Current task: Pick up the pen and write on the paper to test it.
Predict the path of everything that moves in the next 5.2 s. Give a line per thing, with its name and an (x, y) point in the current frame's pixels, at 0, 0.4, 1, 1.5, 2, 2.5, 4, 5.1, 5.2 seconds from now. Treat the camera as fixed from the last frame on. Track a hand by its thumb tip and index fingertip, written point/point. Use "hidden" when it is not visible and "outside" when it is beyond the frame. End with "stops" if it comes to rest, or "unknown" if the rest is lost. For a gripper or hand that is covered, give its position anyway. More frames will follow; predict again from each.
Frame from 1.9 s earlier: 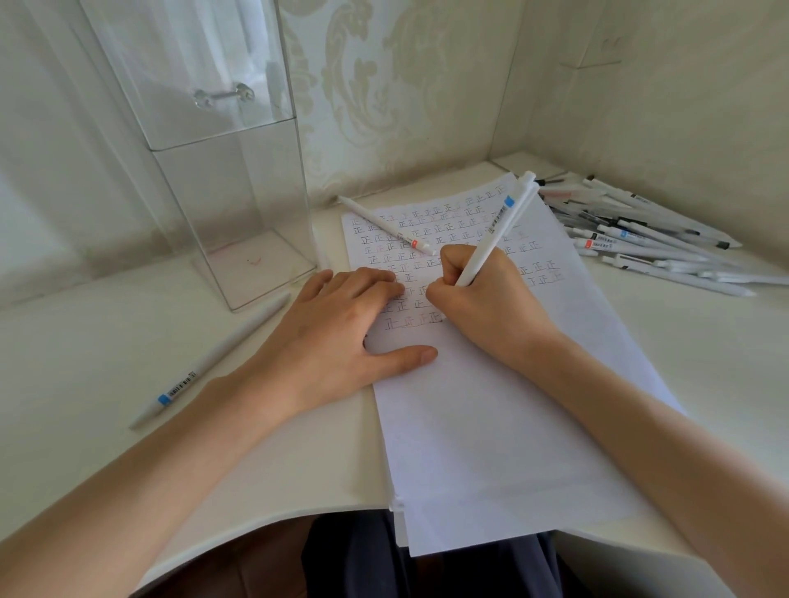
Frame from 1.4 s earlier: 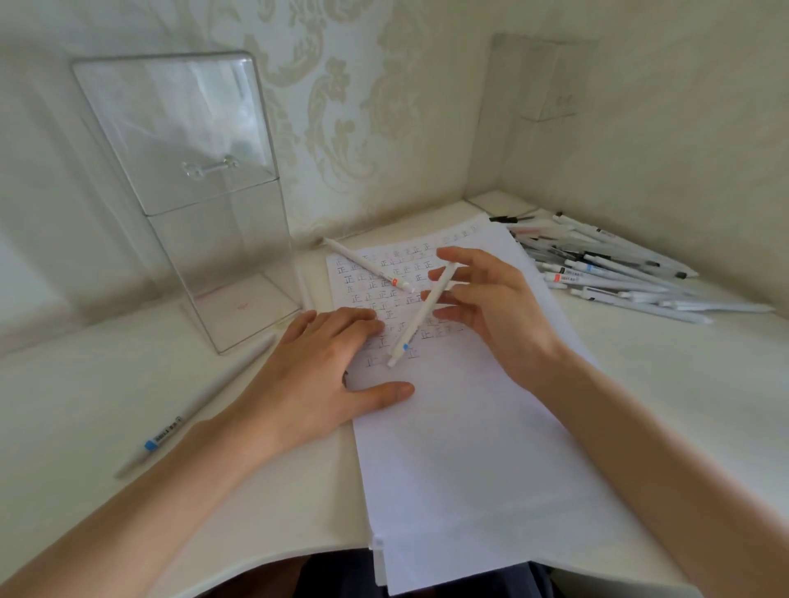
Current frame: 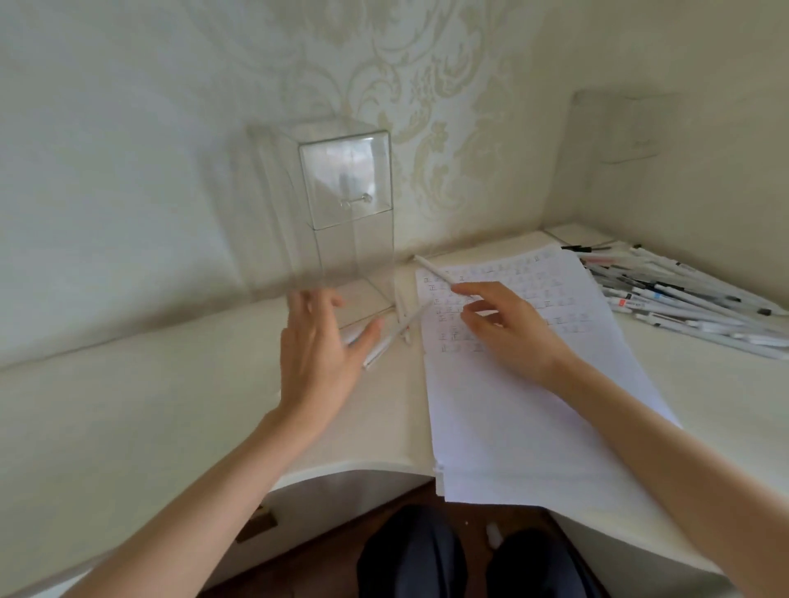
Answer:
clear plastic box: (335, 224) (332, 224) (11, 314) outside outside outside outside hidden hidden
left hand: (376, 320)/(342, 301) (343, 270)/(291, 227) (25, 369)/outside (21, 378)/outside (41, 346)/outside (199, 323)/(164, 288) (409, 297)/(394, 278) (485, 354)/(468, 309) (486, 355)/(468, 308)
right hand: (464, 308)/(446, 287) (350, 265)/(369, 238) (13, 367)/(80, 316) (171, 320)/(179, 285) (311, 310)/(308, 294) (249, 318)/(253, 298) (488, 283)/(477, 274) (647, 306)/(628, 285) (643, 299)/(619, 271)

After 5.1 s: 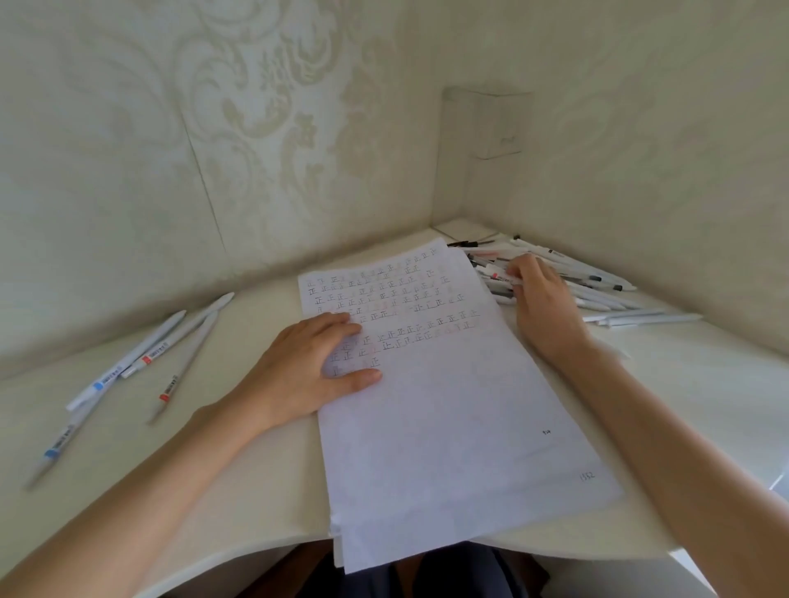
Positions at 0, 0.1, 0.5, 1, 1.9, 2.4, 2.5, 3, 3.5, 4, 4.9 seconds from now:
white retractable pen with red label: (499, 269) (501, 261) (434, 305) (439, 300) (432, 297) (430, 299) (428, 298) (428, 302) (449, 309) (396, 335) outside
left hand: (379, 375)/(363, 320) (380, 377)/(363, 320) (376, 396)/(353, 313) (376, 392)/(356, 312) (388, 376)/(359, 320) (388, 373)/(365, 317) (388, 374)/(365, 318) (388, 374)/(364, 317) (389, 373)/(357, 305) (404, 396)/(417, 362) outside
right hand: (530, 295)/(512, 276) (526, 289)/(502, 264) (371, 316)/(402, 329) (411, 268)/(415, 270) (383, 320)/(403, 331) (387, 326)/(405, 332) (387, 328)/(409, 330) (383, 327)/(405, 333) (384, 294)/(408, 311) (398, 293)/(383, 275) outside

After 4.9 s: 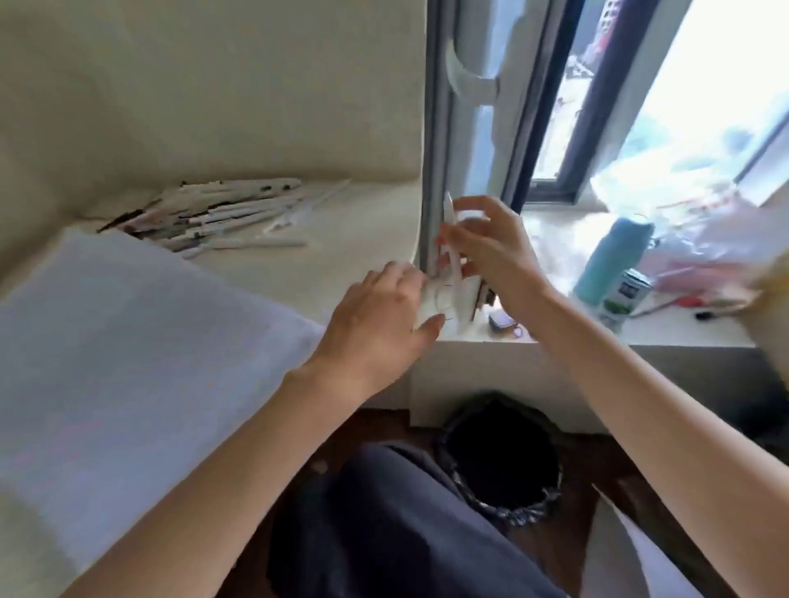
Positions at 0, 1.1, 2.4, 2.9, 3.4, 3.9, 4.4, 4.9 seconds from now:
white pen with black label: (247, 244) (247, 244) (59, 289) (47, 265) (59, 288) (62, 296) (53, 295) (47, 302)
left hand: (444, 302)/(432, 265) (274, 294)/(259, 275) outside/(10, 398) (37, 415)/(5, 391) (69, 404)/(18, 378) (72, 401)/(33, 368) (56, 413)/(32, 371) (67, 409)/(35, 371)
right hand: (442, 230)/(446, 213) (288, 219)/(284, 221) outside/(68, 316) outside/(21, 294) (57, 336)/(72, 314) (56, 346)/(79, 336) (57, 344)/(75, 329) (55, 348)/(74, 331)

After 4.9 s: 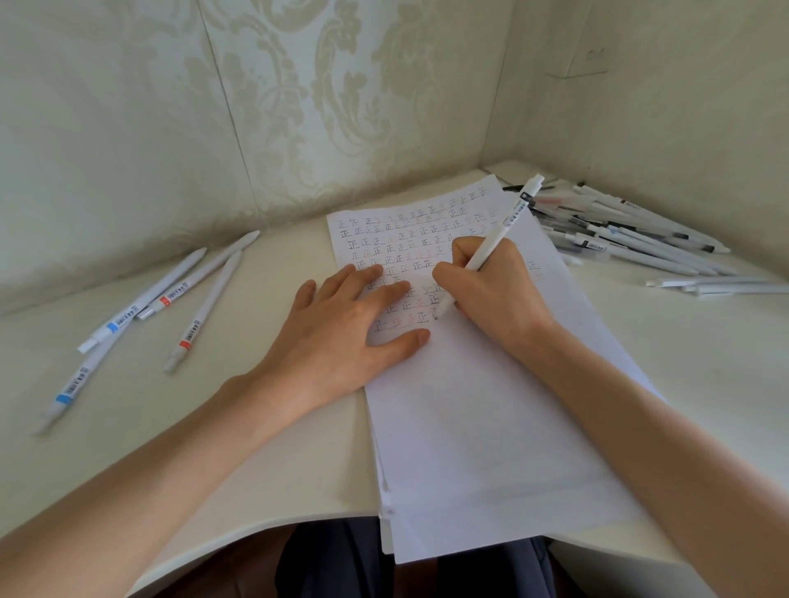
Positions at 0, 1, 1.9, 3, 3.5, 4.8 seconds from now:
white pen with black label: (492, 243) (436, 265) (261, 238) (283, 274) stops
white pen with black label: hidden hidden hidden (565, 228) (479, 240) (503, 246)
left hand: (427, 333)/(411, 276) (435, 330)/(410, 267) (258, 280)/(245, 274) (427, 351)/(413, 281) stops
right hand: (442, 273)/(474, 274) (445, 235)/(438, 214) (437, 240)/(416, 215) (463, 211)/(501, 251) (450, 219)/(466, 218) (443, 281)/(465, 284)

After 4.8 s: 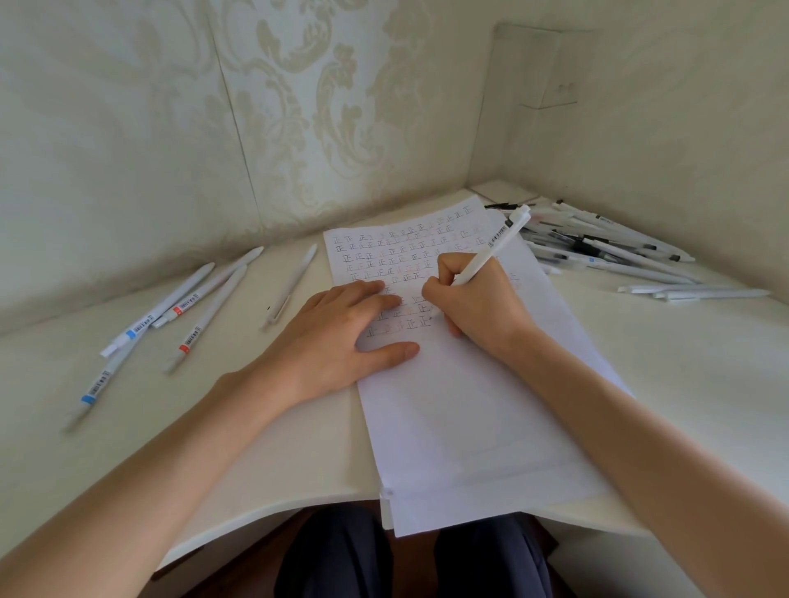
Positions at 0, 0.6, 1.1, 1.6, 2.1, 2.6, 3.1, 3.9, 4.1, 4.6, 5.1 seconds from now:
white pen with black label: (485, 255) (487, 251) (484, 251) (422, 288) (404, 281) (278, 253) (266, 283) stops
white retractable pen: hidden hidden hidden hidden hidden hidden hidden (491, 206) (435, 270) (441, 243) (479, 262)
left hand: (415, 350)/(407, 290) (416, 350)/(408, 290) (414, 351)/(406, 291) (412, 316)/(392, 266) (417, 338)/(424, 312) (302, 283)/(294, 277) (403, 337)/(407, 302) (397, 335)/(408, 301) (397, 335)/(404, 301) (399, 334)/(397, 311) (399, 335)/(399, 309)
right hand: (433, 289)/(453, 291) (436, 287)/(464, 287) (436, 290)/(466, 287) (445, 259)/(425, 231) (416, 249)/(407, 224) (553, 251)/(540, 234) (547, 266)/(546, 269) (528, 225)/(522, 219) (469, 271)/(466, 263) (477, 276)/(439, 240) (415, 262)/(458, 285)

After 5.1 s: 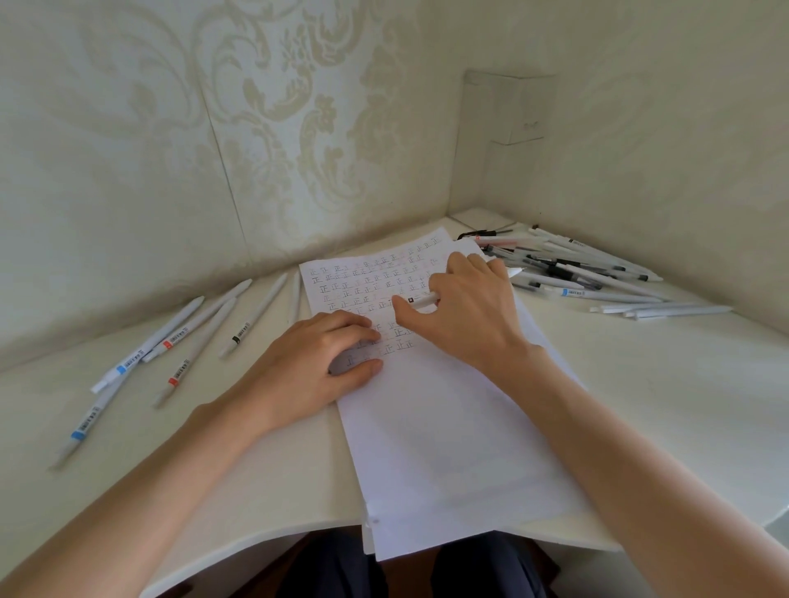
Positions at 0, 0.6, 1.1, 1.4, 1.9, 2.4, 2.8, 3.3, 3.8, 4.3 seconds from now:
white retractable pen: (456, 289) (467, 264) (480, 276) (466, 279) (456, 282) (454, 281) (454, 277) (423, 298) (395, 318) (243, 258)
left hand: (381, 361)/(382, 336) (396, 364)/(387, 339) (398, 370)/(389, 337) (403, 371)/(390, 323) (410, 371)/(390, 319) (410, 372)/(391, 320) (409, 373)/(390, 320) (402, 375)/(389, 318) (406, 378)/(410, 343) (247, 301)/(245, 301)
right hand: (395, 291)/(438, 311) (447, 248)/(434, 247) (405, 296)/(433, 304) (415, 313)/(441, 312) (413, 316)/(441, 314) (413, 316)/(439, 315) (415, 309)/(440, 314) (436, 267)/(429, 240) (398, 289)/(391, 259) (402, 281)/(397, 249)

